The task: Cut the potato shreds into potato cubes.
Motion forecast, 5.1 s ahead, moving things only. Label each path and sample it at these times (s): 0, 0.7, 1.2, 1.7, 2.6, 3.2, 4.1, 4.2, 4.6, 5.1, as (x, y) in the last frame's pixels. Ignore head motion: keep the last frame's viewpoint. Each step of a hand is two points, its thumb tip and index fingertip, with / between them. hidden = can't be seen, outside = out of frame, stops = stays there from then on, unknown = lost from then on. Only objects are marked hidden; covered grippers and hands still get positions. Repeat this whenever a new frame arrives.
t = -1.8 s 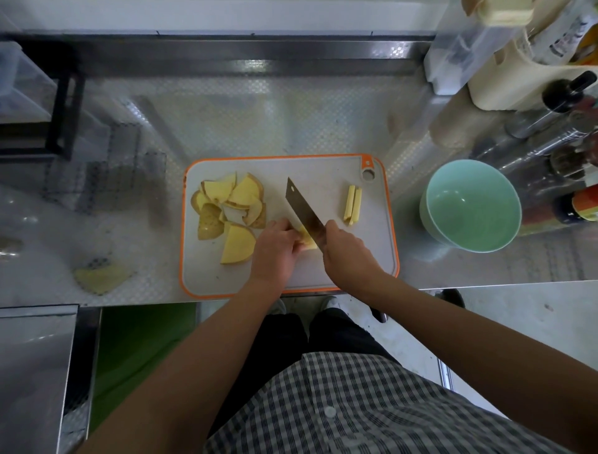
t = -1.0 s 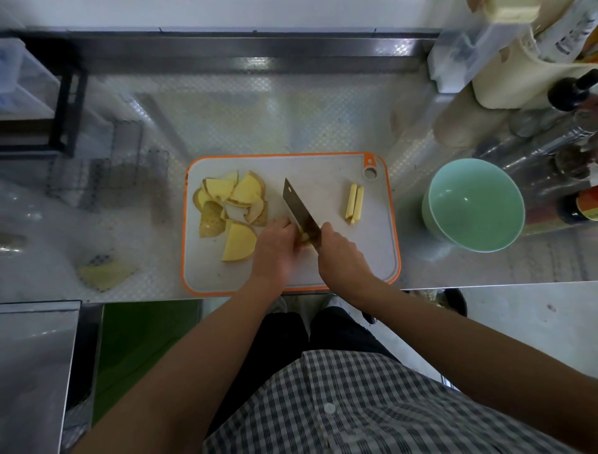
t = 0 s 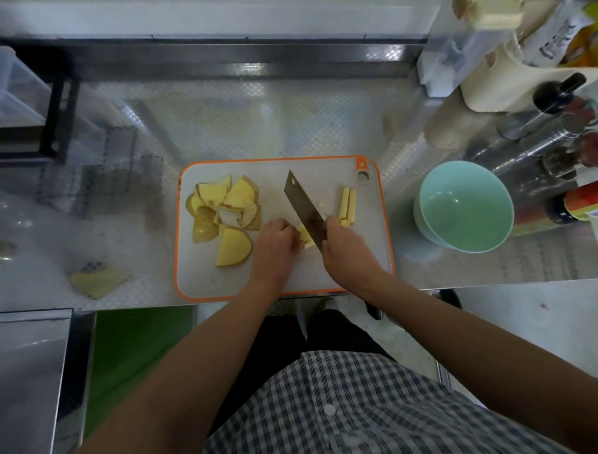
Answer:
steel cleaver with black handle: (311, 217) (309, 215) (300, 210) (303, 223) (368, 200) (383, 195) (295, 237) (300, 236) (347, 212) (334, 212)
bunch of potato strips: (348, 205) (348, 205) (348, 205) (348, 205) (348, 205) (314, 198) (260, 186) (270, 197) (311, 227) (311, 231)
left hand: (295, 247)/(292, 244) (290, 248)/(294, 246) (291, 247)/(294, 233) (290, 246)/(291, 246) (313, 223)/(322, 216) (331, 209)/(333, 202) (259, 196)/(246, 197) (268, 206)/(257, 206) (301, 237)/(292, 230) (302, 244)/(299, 220)
right hand: (326, 239)/(325, 234) (324, 240)/(323, 235) (316, 239)/(316, 231) (318, 245)/(317, 241) (373, 208)/(375, 206) (386, 205)/(391, 206) (307, 252)/(307, 247) (313, 252)/(313, 245) (354, 226)/(357, 219) (346, 233)/(347, 225)

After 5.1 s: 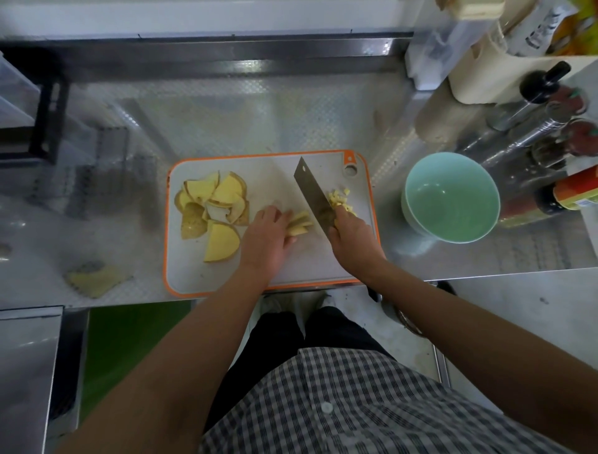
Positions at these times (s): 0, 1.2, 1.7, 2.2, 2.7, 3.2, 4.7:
steel cleaver with black handle: (320, 205) (309, 206) (298, 211) (294, 214) (293, 217) (294, 220) (288, 217)
bunch of potato strips: (297, 225) (294, 226) (291, 227) (286, 228) (284, 230) (283, 230) (277, 233)
left hand: (290, 238)/(287, 214) (293, 236)/(287, 218) (286, 236)/(285, 225) (282, 238)/(279, 230) (279, 242)/(276, 232) stops
right hand: (333, 226)/(334, 218) (321, 231)/(320, 227) (317, 238)/(313, 232) (316, 242)/(310, 234) (313, 241)/(309, 237) (313, 242)/(311, 236) (306, 243)/(304, 238)

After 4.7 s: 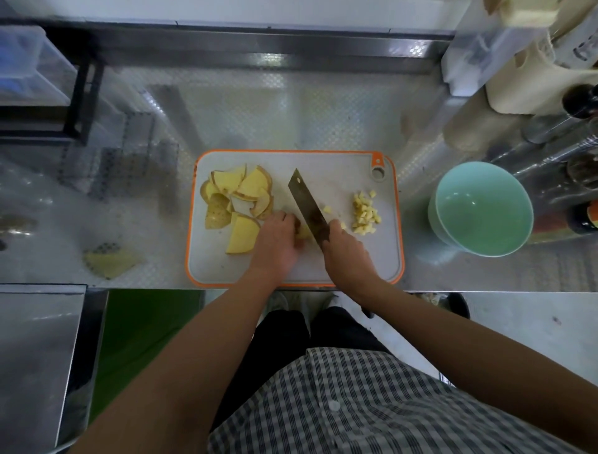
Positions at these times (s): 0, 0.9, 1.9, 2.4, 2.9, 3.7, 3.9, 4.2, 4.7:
steel cleaver with black handle: (314, 216) (307, 223) (306, 229) (319, 227) (327, 229) (358, 205) (345, 195) (325, 191) (311, 188)
pile of diced potato cubes: (364, 212) (364, 212) (364, 212) (364, 212) (364, 214) (375, 201) stops
left hand: (298, 239)/(294, 228) (291, 236)/(291, 233) (292, 240)/(289, 239) (281, 234)/(281, 229) (287, 232)/(290, 226) (293, 222)/(293, 222) (281, 219)/(280, 212) (257, 193)/(252, 167) (256, 196)/(247, 167)
right hand: (330, 243)/(328, 238) (326, 250)/(322, 243) (323, 255)/(322, 247) (330, 247)/(333, 240) (340, 249)/(342, 240) (367, 225)/(369, 218) (354, 213)/(357, 207) (334, 206)/(338, 206) (322, 201)/(325, 203)

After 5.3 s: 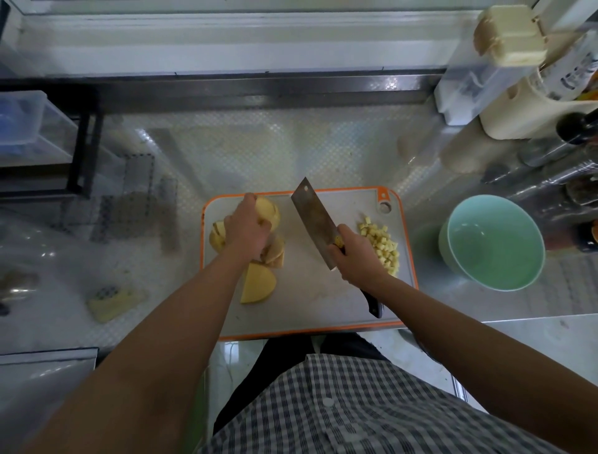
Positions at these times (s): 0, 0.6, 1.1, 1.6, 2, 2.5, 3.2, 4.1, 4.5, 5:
steel cleaver with black handle: (321, 230) (353, 237) (355, 265) (355, 269) (359, 265) (361, 271) (347, 261) (341, 267) (335, 272) (336, 277)
stack of potato slices: (264, 213) (318, 269) (316, 270) (320, 269) (335, 269) (334, 271) (333, 272) (331, 276) stops
left hand: (264, 220)/(257, 201) (318, 275)/(324, 254) (320, 291)/(302, 250) (329, 286)/(300, 275) (336, 291)/(321, 273) (327, 284)/(321, 274) (330, 287)/(319, 278) (325, 288)/(317, 282) (323, 302)/(322, 301) (322, 298)/(323, 297)
right hand: (333, 243)/(337, 245) (365, 250)/(369, 252) (369, 275)/(371, 271) (376, 280)/(373, 276) (383, 278)/(376, 273) (383, 279)/(381, 277) (369, 275)/(365, 269) (362, 280)/(359, 274) (360, 285)/(357, 282) (361, 289)/(358, 283)

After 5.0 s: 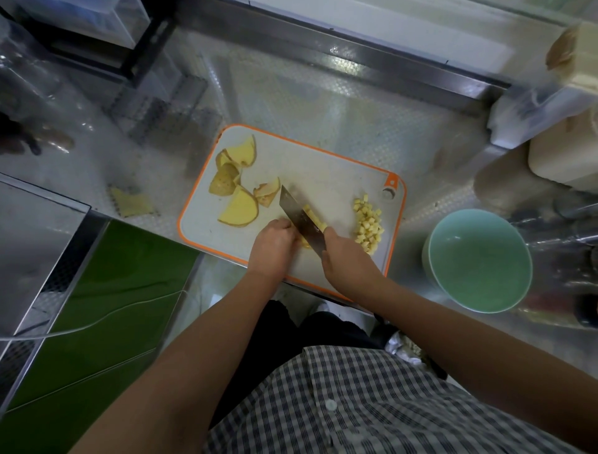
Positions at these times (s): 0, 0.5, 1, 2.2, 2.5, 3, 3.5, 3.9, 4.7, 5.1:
steel cleaver with black handle: (309, 229) (315, 219) (346, 207) (340, 219) (338, 221) (326, 214) (321, 211) (324, 205) (317, 214) (316, 207)
left hand: (292, 249)/(293, 247) (293, 248)/(292, 239) (305, 240)/(315, 212) (299, 244)/(302, 215) (300, 242)/(303, 215) (290, 246)/(301, 228) (288, 242)/(296, 232) (291, 248)/(299, 229) (293, 243)/(297, 222) (294, 241)/(297, 223)
right hand: (327, 249)/(327, 244) (327, 236)/(331, 233) (354, 225)/(358, 225) (344, 237)/(347, 233) (339, 241)/(342, 240) (331, 242)/(331, 232) (325, 248)/(326, 234) (331, 235)/(329, 228) (325, 241)/(324, 236) (320, 242)/(320, 234)

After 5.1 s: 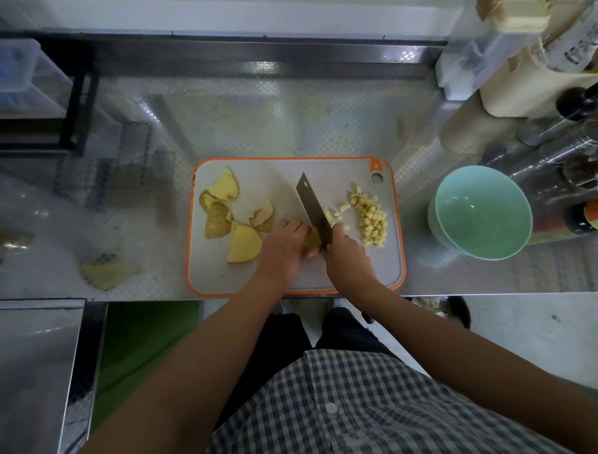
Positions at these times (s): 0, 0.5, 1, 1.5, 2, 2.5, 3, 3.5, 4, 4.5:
steel cleaver with black handle: (319, 216) (319, 221) (322, 219) (317, 223) (315, 227) (316, 229) (314, 222) (308, 223) (306, 230) (317, 219)
stack of potato slices: (312, 240) (313, 240) (310, 242) (309, 242) (307, 243) (308, 245) (306, 243) (302, 244) stops
left hand: (307, 255)/(305, 237) (308, 254)/(304, 237) (303, 259)/(297, 239) (303, 256)/(301, 237) (303, 253)/(301, 236) (301, 256)/(296, 238) (300, 255)/(296, 237) (296, 252)/(296, 235) (292, 251)/(293, 240) (296, 257)/(291, 238)
right hand: (335, 248)/(332, 240) (336, 248)/(333, 242) (335, 245)/(336, 240) (331, 252)/(331, 243) (331, 255)/(329, 247) (332, 253)/(332, 247) (328, 250)/(328, 244) (322, 253)/(321, 246) (324, 256)/(322, 248) (328, 243)/(332, 236)

